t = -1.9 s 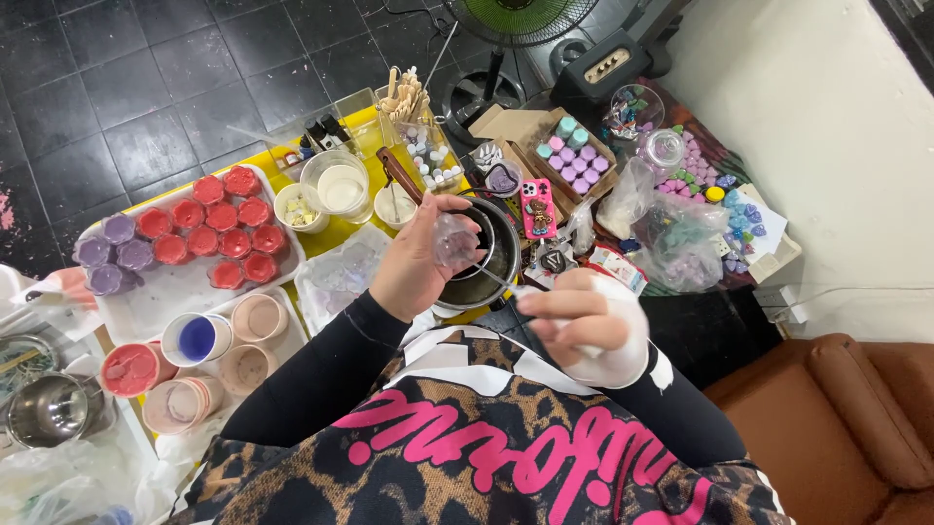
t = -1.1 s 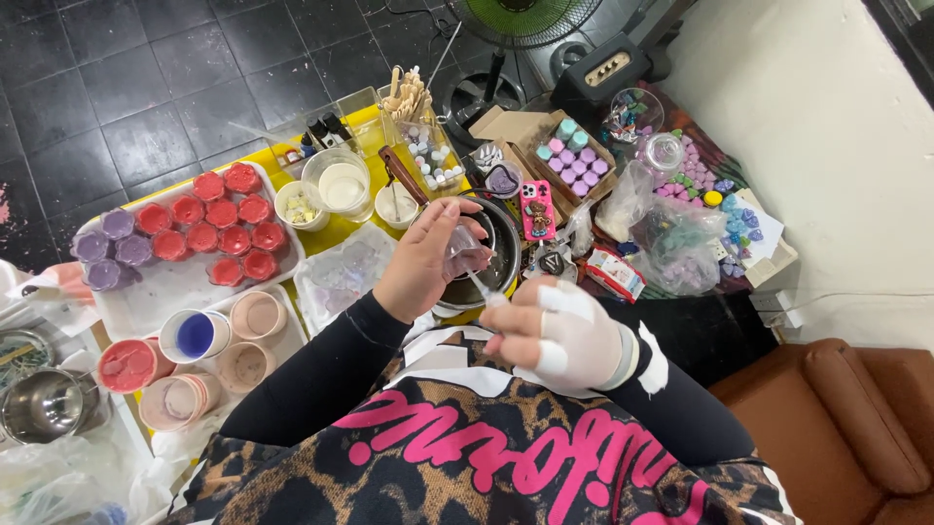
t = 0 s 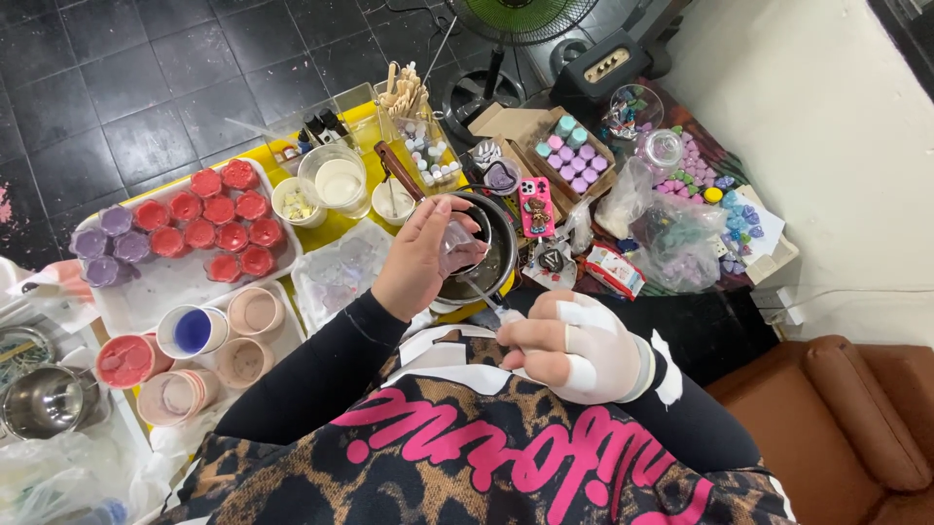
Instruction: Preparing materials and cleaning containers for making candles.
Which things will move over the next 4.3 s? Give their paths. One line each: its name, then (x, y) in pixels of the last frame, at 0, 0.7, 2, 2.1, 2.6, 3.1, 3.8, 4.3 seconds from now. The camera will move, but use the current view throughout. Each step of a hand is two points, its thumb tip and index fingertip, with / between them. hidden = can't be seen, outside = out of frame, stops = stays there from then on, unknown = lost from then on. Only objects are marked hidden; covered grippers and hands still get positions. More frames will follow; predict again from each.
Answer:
metal spoon with white wrapped handle: (501, 311) (499, 291) (496, 275) (493, 282) (497, 275) (503, 281) (518, 280) (525, 280)
left hand: (440, 204)/(464, 209) (475, 228)/(476, 222) (428, 201)/(452, 207) (424, 199)/(446, 206) (425, 200)/(449, 207) (420, 199)/(443, 208) (419, 214)/(456, 222) (406, 197)/(445, 208)
right hand: (503, 357)/(529, 362) (491, 312)/(511, 311) (502, 298)/(528, 313) (499, 307)/(523, 321) (505, 298)/(530, 310) (511, 309)/(546, 319) (537, 283)/(564, 280) (556, 292)/(590, 288)

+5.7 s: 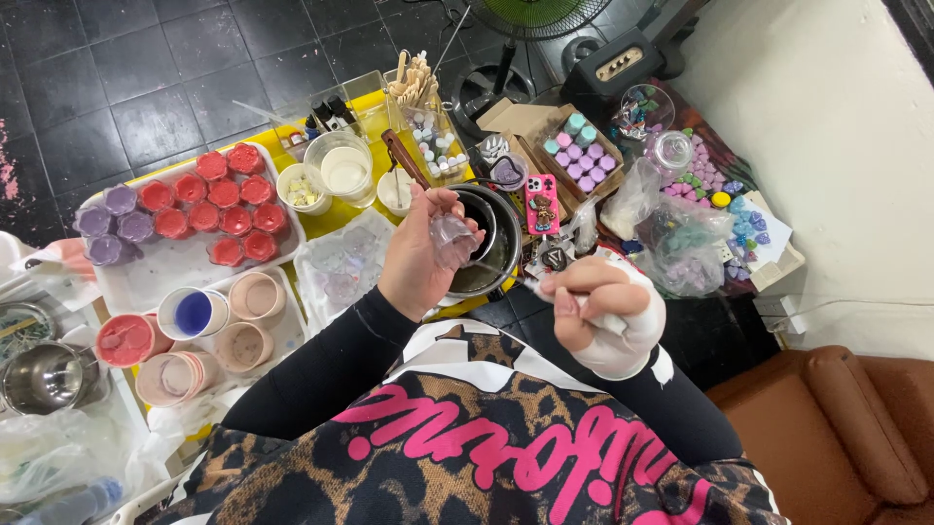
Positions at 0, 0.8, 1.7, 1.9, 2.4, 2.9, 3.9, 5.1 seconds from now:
metal spoon with white wrapped handle: (528, 283) (523, 279) (506, 271) (496, 281) (501, 298) (510, 303) (511, 277) (535, 282)
left hand: (412, 188)/(451, 201) (418, 188)/(452, 203) (446, 196)/(469, 202) (448, 200)/(469, 200) (446, 200)/(469, 202) (442, 196)/(464, 198) (414, 203)/(450, 200) (409, 204)/(444, 201)
right hand: (557, 290)/(590, 299) (545, 280)/(578, 291) (518, 298)/(546, 310) (502, 313)/(517, 316) (510, 333)/(526, 332) (524, 322)/(540, 335) (525, 289)/(556, 300) (571, 283)/(601, 297)

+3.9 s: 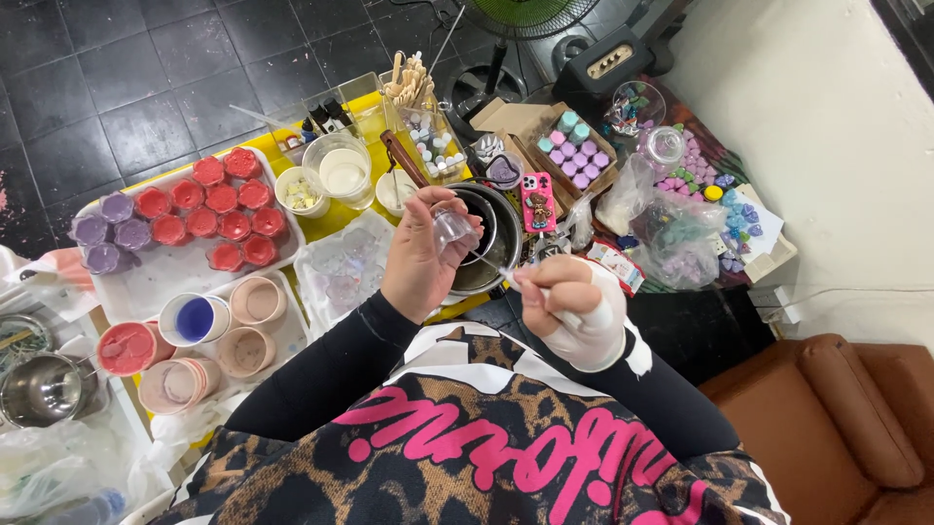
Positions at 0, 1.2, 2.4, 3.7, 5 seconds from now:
small clear plastic candle mold: (452, 230) (446, 230) (451, 232) (455, 246) (458, 252)
metal spoon with white wrapped handle: (508, 274) (532, 279) (516, 267) (503, 265) (491, 279)
left hand: (409, 203)/(445, 199) (404, 204)/(439, 201) (409, 203)/(443, 200) (409, 202)/(453, 210) (425, 207)/(458, 214)
right hand: (522, 286)/(553, 296) (568, 279)/(598, 291) (540, 271)/(566, 282) (521, 278)/(547, 290) (507, 299)/(524, 304)

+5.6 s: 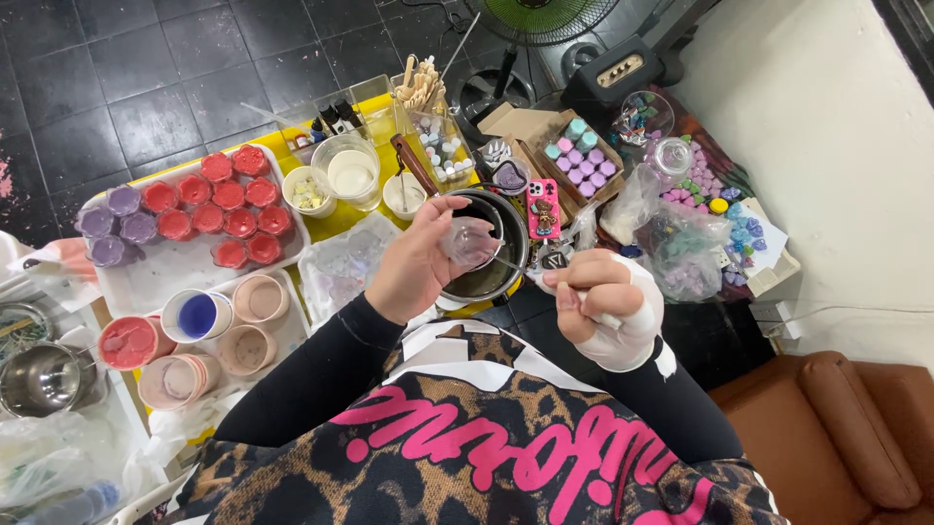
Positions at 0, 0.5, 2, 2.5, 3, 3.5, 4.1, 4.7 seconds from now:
metal spoon with white wrapped handle: (537, 276) (496, 288) (494, 295) (501, 287) (502, 284) (503, 284) (515, 296) (536, 296)
left hand: (443, 211)/(465, 204) (442, 208)/(468, 227) (440, 214)/(468, 228) (443, 215)/(469, 229) (450, 217)/(476, 232) (455, 218)/(481, 233) (452, 216)/(477, 230) (448, 218)/(473, 229)
right hand: (558, 280)/(591, 301) (501, 315)/(511, 320) (504, 342)/(509, 339) (504, 317)/(521, 323) (507, 313)/(524, 318) (511, 316)/(526, 319) (529, 306)/(552, 321) (559, 297)/(585, 314)

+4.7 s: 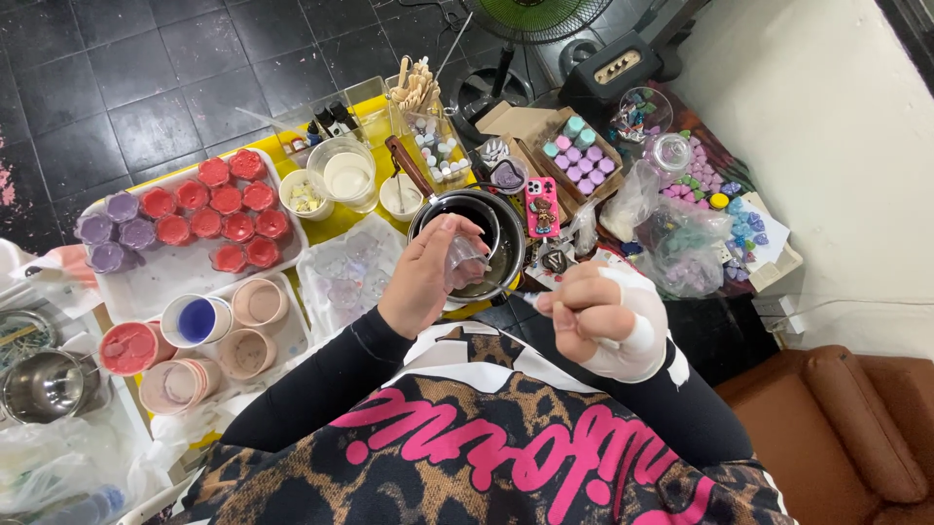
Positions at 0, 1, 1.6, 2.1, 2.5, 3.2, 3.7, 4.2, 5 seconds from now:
small clear plastic candle mold: (466, 261) (469, 261) (460, 255) (455, 255) (456, 253) (475, 259) (480, 259) (491, 268) (390, 274)
metal spoon with white wrapped handle: (534, 300) (530, 287) (507, 294) (518, 308) (523, 311) (533, 273) (544, 284) (545, 280) (493, 267)
left hand: (446, 221)/(472, 232) (447, 221)/(473, 230) (429, 217)/(452, 221) (429, 218)/(449, 223) (427, 217)/(449, 215) (482, 239)/(478, 228) (486, 240)/(482, 226) (509, 253)/(498, 235) (336, 250)/(389, 247)
right hand: (557, 301)/(583, 319) (545, 301)/(574, 313) (515, 317)/(538, 327) (531, 318)/(553, 338) (540, 312)/(565, 334) (548, 250)/(571, 254) (557, 265)/(580, 269) (557, 259)/(581, 262) (497, 280)/(512, 277)

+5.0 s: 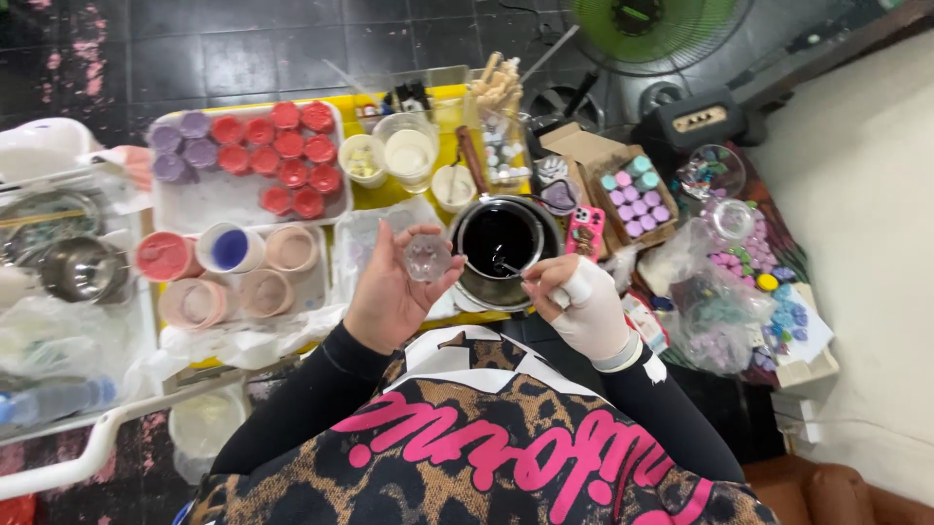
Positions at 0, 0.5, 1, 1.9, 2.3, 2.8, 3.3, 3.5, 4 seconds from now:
small clear plastic candle mold: (426, 258) (378, 263) (312, 252) (379, 276) (404, 285) stops
metal spoon with white wrapped handle: (528, 277) (552, 265) (534, 258) (532, 248) (529, 250) (569, 256) (552, 253) (563, 259) (596, 261)
left hand: (381, 222)/(432, 232) (367, 298)/(384, 235) (338, 279)/(330, 233) (406, 304)/(431, 268) (400, 297)/(408, 266) (358, 290)/(363, 274) (362, 292)/(368, 276) (360, 292)/(365, 275) (355, 289)/(359, 274)
right hand: (529, 290)/(545, 290) (546, 262)/(559, 261) (529, 258)/(543, 260) (535, 263)/(546, 260) (539, 271)/(551, 271) (602, 274)/(623, 275) (579, 256)/(594, 255) (594, 249)/(619, 255) (646, 260)/(670, 273)

